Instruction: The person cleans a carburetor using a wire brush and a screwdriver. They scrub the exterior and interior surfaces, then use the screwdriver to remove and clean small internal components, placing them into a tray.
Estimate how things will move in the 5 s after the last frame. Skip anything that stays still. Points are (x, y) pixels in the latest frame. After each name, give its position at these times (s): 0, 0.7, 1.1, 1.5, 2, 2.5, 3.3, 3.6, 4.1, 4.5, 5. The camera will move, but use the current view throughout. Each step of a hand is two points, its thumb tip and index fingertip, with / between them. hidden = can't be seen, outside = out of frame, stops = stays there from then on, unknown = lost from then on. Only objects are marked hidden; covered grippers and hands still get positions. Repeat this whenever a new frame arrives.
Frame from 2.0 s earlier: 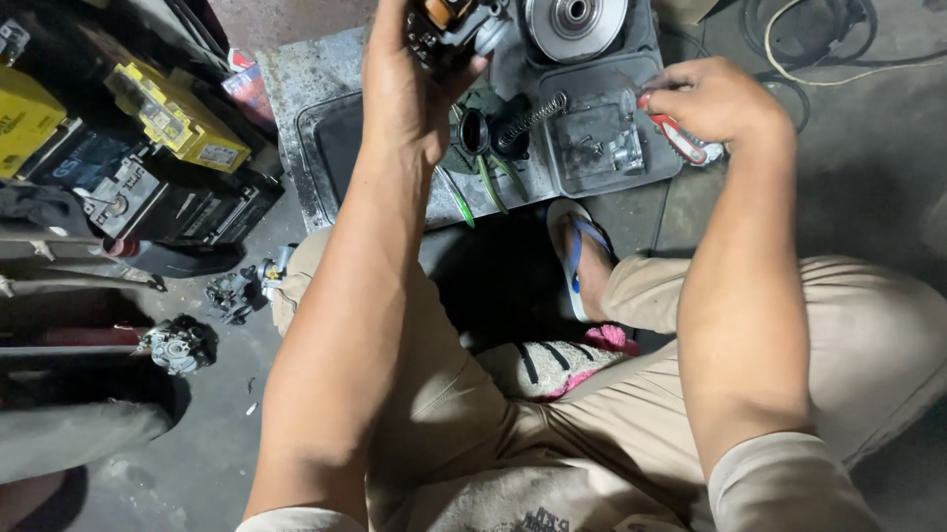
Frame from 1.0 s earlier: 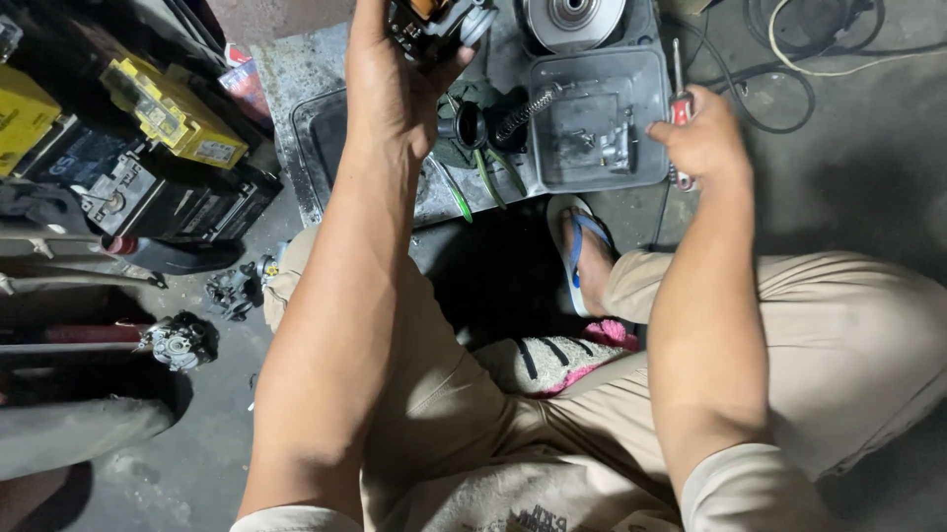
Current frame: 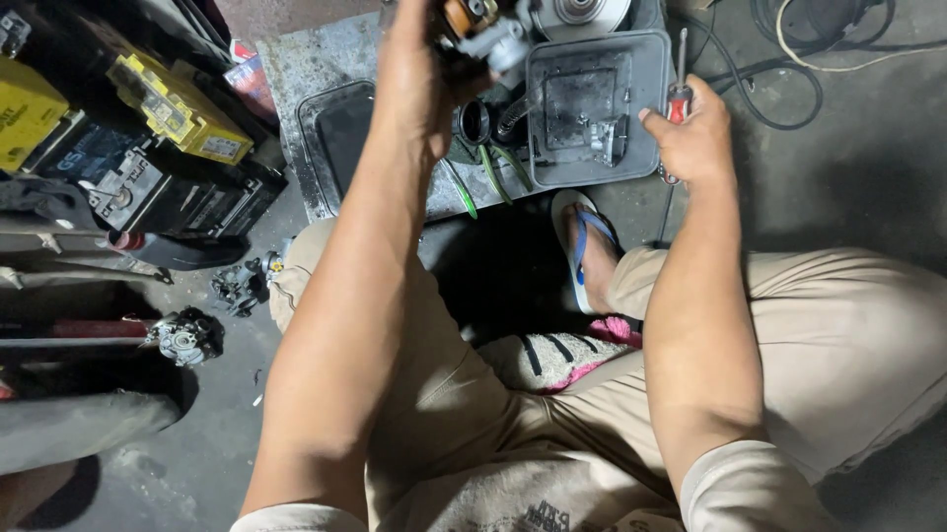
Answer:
metal carburetor body with orange floats: (481, 27) (557, 83) (561, 94) (565, 98) (560, 104) (555, 116) (526, 87) (512, 48) (516, 44) (519, 35) (518, 35)
screwdriver with stars-and-stripes handle: (678, 108) (676, 97) (687, 97) (634, 109) (732, 58) (681, 66) (640, 89) (624, 123) (567, 119) stops
metal carburetor float bowl: (608, 139) (608, 139) (608, 139) (631, 101) (656, 61) (626, 77) (557, 138) stops
left hand: outside (547, 36)/(555, 82) (559, 49)/(553, 96) (562, 50)/(554, 97) (563, 70)/(549, 85) (554, 91)/(535, 75) (512, 58)/(510, 43) (473, 22)/outside (481, 14)/(495, 19) outside/(504, 20) outside/(482, 21)
right hand: (651, 116)/(667, 113) (639, 108)/(664, 106) (642, 110)/(672, 94) (615, 139)/(624, 116) (672, 69)/(691, 45) (635, 86)/(659, 73) (646, 69)/(628, 60) (613, 83)/(631, 63) (631, 148)/(633, 141) (631, 122)/(629, 120) (666, 2)/(642, 13)

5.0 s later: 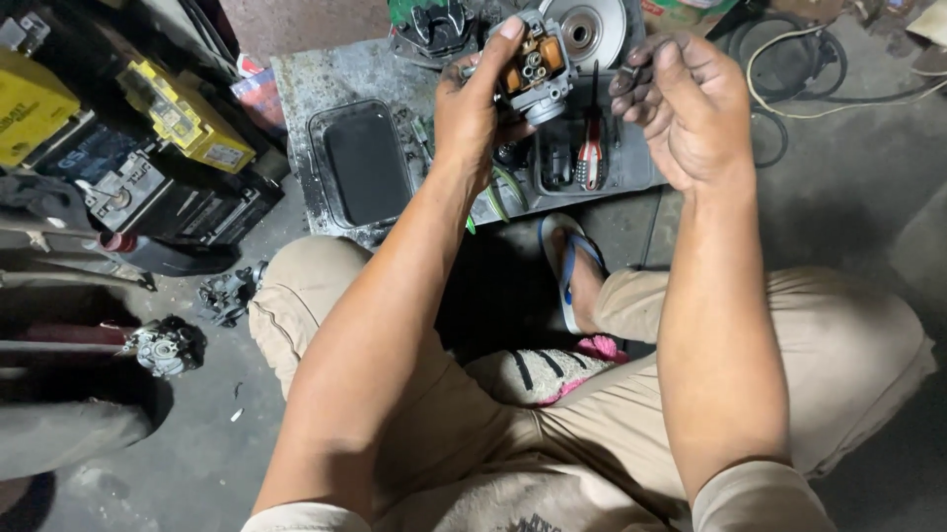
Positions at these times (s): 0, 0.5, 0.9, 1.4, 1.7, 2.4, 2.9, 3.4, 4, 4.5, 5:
metal carburetor body with orange floats: (531, 71) (533, 73) (529, 74) (530, 71) (528, 69) (511, 59) (509, 50) (514, 49) (520, 78) (504, 62) (478, 47)
screwdriver with stars-and-stripes handle: (592, 142) (592, 142) (592, 142) (592, 142) (592, 142) (592, 142) (592, 142) (592, 142) (592, 142) (625, 78) hidden
small screw: (633, 74) (620, 90) (612, 101) (603, 111) (574, 53) (564, 43) (567, 43) (572, 41) hidden hidden (532, 21)
left hand: (504, 38)/(496, 56) (504, 41)/(501, 58) (497, 43)/(499, 62) (516, 53)/(490, 58) (539, 64)/(487, 56) (543, 66)/(471, 57) (552, 67)/(456, 44) (558, 68)/(462, 45) (525, 61)/(479, 71) (496, 43)/(461, 57) (496, 40)/(438, 49)
right hand: (666, 52)/(643, 60) (617, 145)/(620, 133) (622, 172)/(623, 164) (614, 117)/(617, 102) (591, 71)/(591, 51) (577, 68)/(576, 49) (574, 58)/(578, 47) (578, 58)/(586, 54) (589, 150)/(616, 153) (618, 107)/(640, 101) (661, 123)/(677, 66)

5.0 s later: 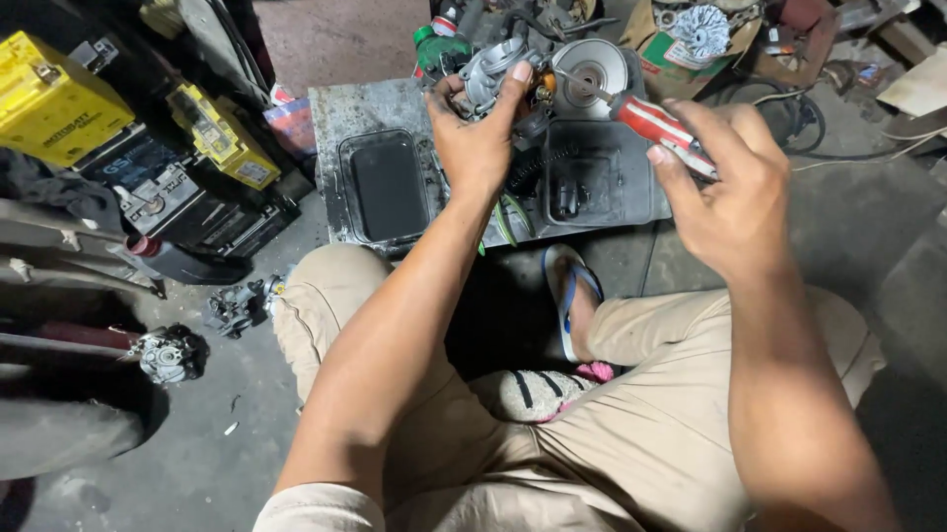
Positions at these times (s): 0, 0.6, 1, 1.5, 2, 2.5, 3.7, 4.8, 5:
screwdriver with stars-and-stripes handle: (645, 120) (635, 121) (651, 123) (674, 126) (671, 127) (671, 128) (676, 125) (689, 115) (683, 120)
left hand: (518, 78)/(463, 83) (530, 88)/(463, 81) (538, 90)/(458, 71) (545, 95)/(454, 69) (547, 93)/(451, 65) stops
right hand: (657, 156)/(673, 109) (653, 161)/(668, 112) (718, 136)/(707, 129) (706, 150)/(735, 120) (740, 138)/(719, 133) (732, 134)/(712, 140) (717, 138)/(715, 135) (687, 160)/(711, 135) (714, 155)/(710, 139)

